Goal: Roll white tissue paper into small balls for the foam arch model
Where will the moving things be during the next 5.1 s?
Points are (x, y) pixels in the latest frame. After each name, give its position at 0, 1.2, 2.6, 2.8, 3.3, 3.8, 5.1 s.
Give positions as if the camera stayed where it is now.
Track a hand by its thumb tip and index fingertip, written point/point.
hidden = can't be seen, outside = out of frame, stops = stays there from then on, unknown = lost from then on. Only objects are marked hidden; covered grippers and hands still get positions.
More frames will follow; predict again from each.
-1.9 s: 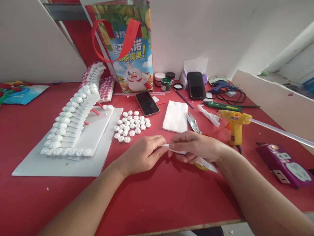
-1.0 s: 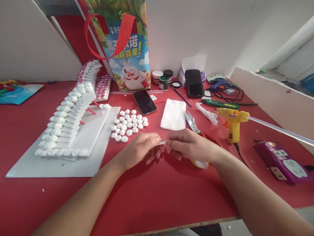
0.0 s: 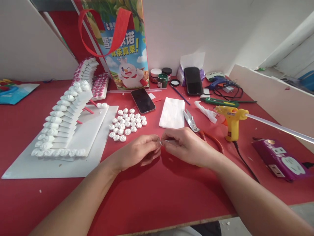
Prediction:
white tissue paper strip: (161, 142) (160, 140) (158, 136) (159, 133) (177, 152) stops
left hand: (161, 142)/(155, 152) (158, 137)/(153, 147) (160, 132)/(161, 143) (160, 134)/(157, 143) (153, 135)/(156, 144) (158, 133)/(166, 133) (157, 131)/(161, 138)
right hand: (167, 145)/(169, 148) (163, 140)/(165, 145) (165, 134)/(161, 141) (163, 132)/(162, 137) (161, 133)/(164, 141) (160, 131)/(163, 137) (160, 131)/(164, 135)

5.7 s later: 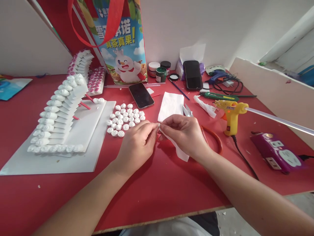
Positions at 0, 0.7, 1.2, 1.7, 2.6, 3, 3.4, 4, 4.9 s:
white tissue paper strip: (177, 147) (177, 151) (171, 141) (173, 147) (172, 141) (175, 144) (178, 147) (177, 149) (178, 140)
left hand: (156, 127)/(161, 132) (157, 128)/(163, 130) (153, 123)/(158, 126) (155, 127)/(160, 123) (154, 121)/(158, 121) (154, 122)/(160, 123) (157, 124)/(162, 125) (159, 126)/(165, 124) (155, 123)/(163, 121)
right hand: (160, 126)/(161, 130) (160, 127)/(159, 132) (159, 121)/(163, 125) (156, 126)/(161, 130) (164, 114)/(163, 121) (158, 124)/(162, 125) (156, 124)/(165, 126) (158, 123)/(163, 129) (157, 128)/(162, 127)

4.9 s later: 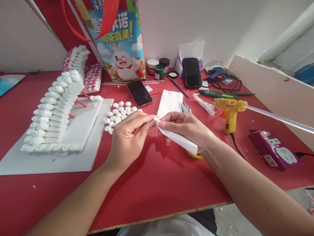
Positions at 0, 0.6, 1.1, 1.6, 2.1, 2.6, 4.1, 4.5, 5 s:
white tissue paper strip: (177, 138) (168, 144) (171, 143) (174, 133) (172, 137) (168, 139) (171, 136) (168, 135) (170, 132)
left hand: (153, 121)/(162, 119) (151, 123)/(164, 115) (158, 124)/(163, 123) (157, 122)/(160, 121) (156, 121)/(159, 120) (155, 121)/(163, 116) (158, 124)/(168, 115) (157, 121)/(163, 118) (157, 121)/(164, 119)
right hand: (156, 126)/(161, 125) (156, 124)/(159, 127) (157, 124)/(158, 128) (162, 113)/(155, 125) (154, 124)/(157, 123) (156, 120)/(159, 125) (162, 120)/(163, 125) (163, 113)/(161, 124) (162, 115)/(156, 125)

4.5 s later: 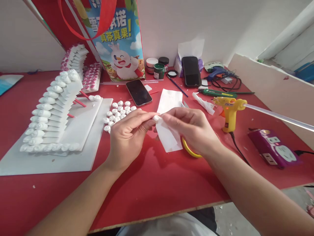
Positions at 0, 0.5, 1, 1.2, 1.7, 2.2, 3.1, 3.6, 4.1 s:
white tissue paper strip: (168, 134) (170, 131) (157, 117) (158, 116) (160, 120) (169, 124) (160, 117) (160, 122) (167, 122)
left hand: (156, 120)/(162, 117) (156, 120)/(163, 119) (158, 120)/(160, 116) (158, 120)/(162, 116) (160, 123)/(168, 119) (155, 119)/(158, 115) (155, 123)/(166, 112) (160, 125)/(172, 120) (155, 119)/(162, 115)
right hand: (162, 112)/(161, 123) (162, 114)/(155, 125) (158, 119)/(160, 131) (160, 121)/(156, 131) (162, 123)/(159, 132) (165, 108)/(159, 124) (159, 119)/(162, 124) (161, 122)/(161, 129) (167, 105)/(158, 119)

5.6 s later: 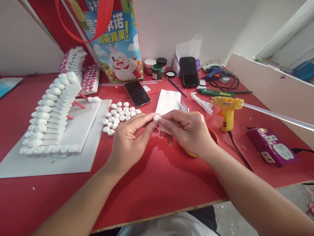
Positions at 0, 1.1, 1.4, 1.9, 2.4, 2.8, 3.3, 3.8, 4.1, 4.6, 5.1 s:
white tissue paper strip: (160, 123) (159, 124) (156, 117) (159, 120) (158, 122) (160, 121) (156, 117) (157, 117) (156, 123) (156, 121) (154, 121)
left hand: (158, 123)/(165, 117) (156, 120)/(160, 117) (155, 120)/(162, 115) (156, 123)/(163, 115) (158, 122)/(163, 116) (156, 119)/(160, 114) (158, 120)/(160, 114) (156, 122)/(164, 115) (158, 124)/(162, 118) (152, 120)/(160, 117) (153, 122)/(165, 119)
right hand: (156, 119)/(161, 130) (157, 123)/(157, 126) (155, 121)/(158, 125) (162, 120)/(157, 126) (156, 121)/(159, 127) (161, 107)/(160, 122) (157, 119)/(164, 126) (160, 121)/(160, 129) (161, 125)/(160, 132) (160, 113)/(155, 122) (158, 125)/(163, 126)

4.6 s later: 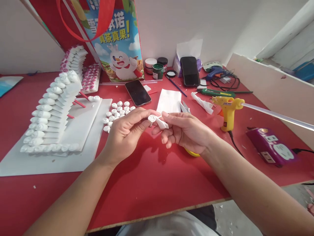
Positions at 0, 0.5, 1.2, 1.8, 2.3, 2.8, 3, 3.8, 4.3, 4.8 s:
white tissue paper strip: (157, 121) (154, 120) (155, 118) (155, 115) (153, 116) (155, 121) (154, 117) stops
left hand: (153, 120)/(161, 116) (154, 122)/(165, 118) (156, 120)/(163, 114) (155, 119)/(163, 110) (154, 119)/(159, 111) (159, 122)/(161, 117) (153, 118)/(158, 113) (155, 119)/(158, 114) (156, 119)/(159, 114) (155, 119)/(160, 116)
right hand: (161, 113)/(156, 122) (159, 124)/(163, 126) (156, 122)/(164, 123) (155, 120)/(165, 121) (159, 123)/(159, 127) (161, 124)/(159, 127) (162, 110)/(161, 118) (152, 119)/(159, 121) (159, 122)/(163, 126) (160, 122)/(160, 128)

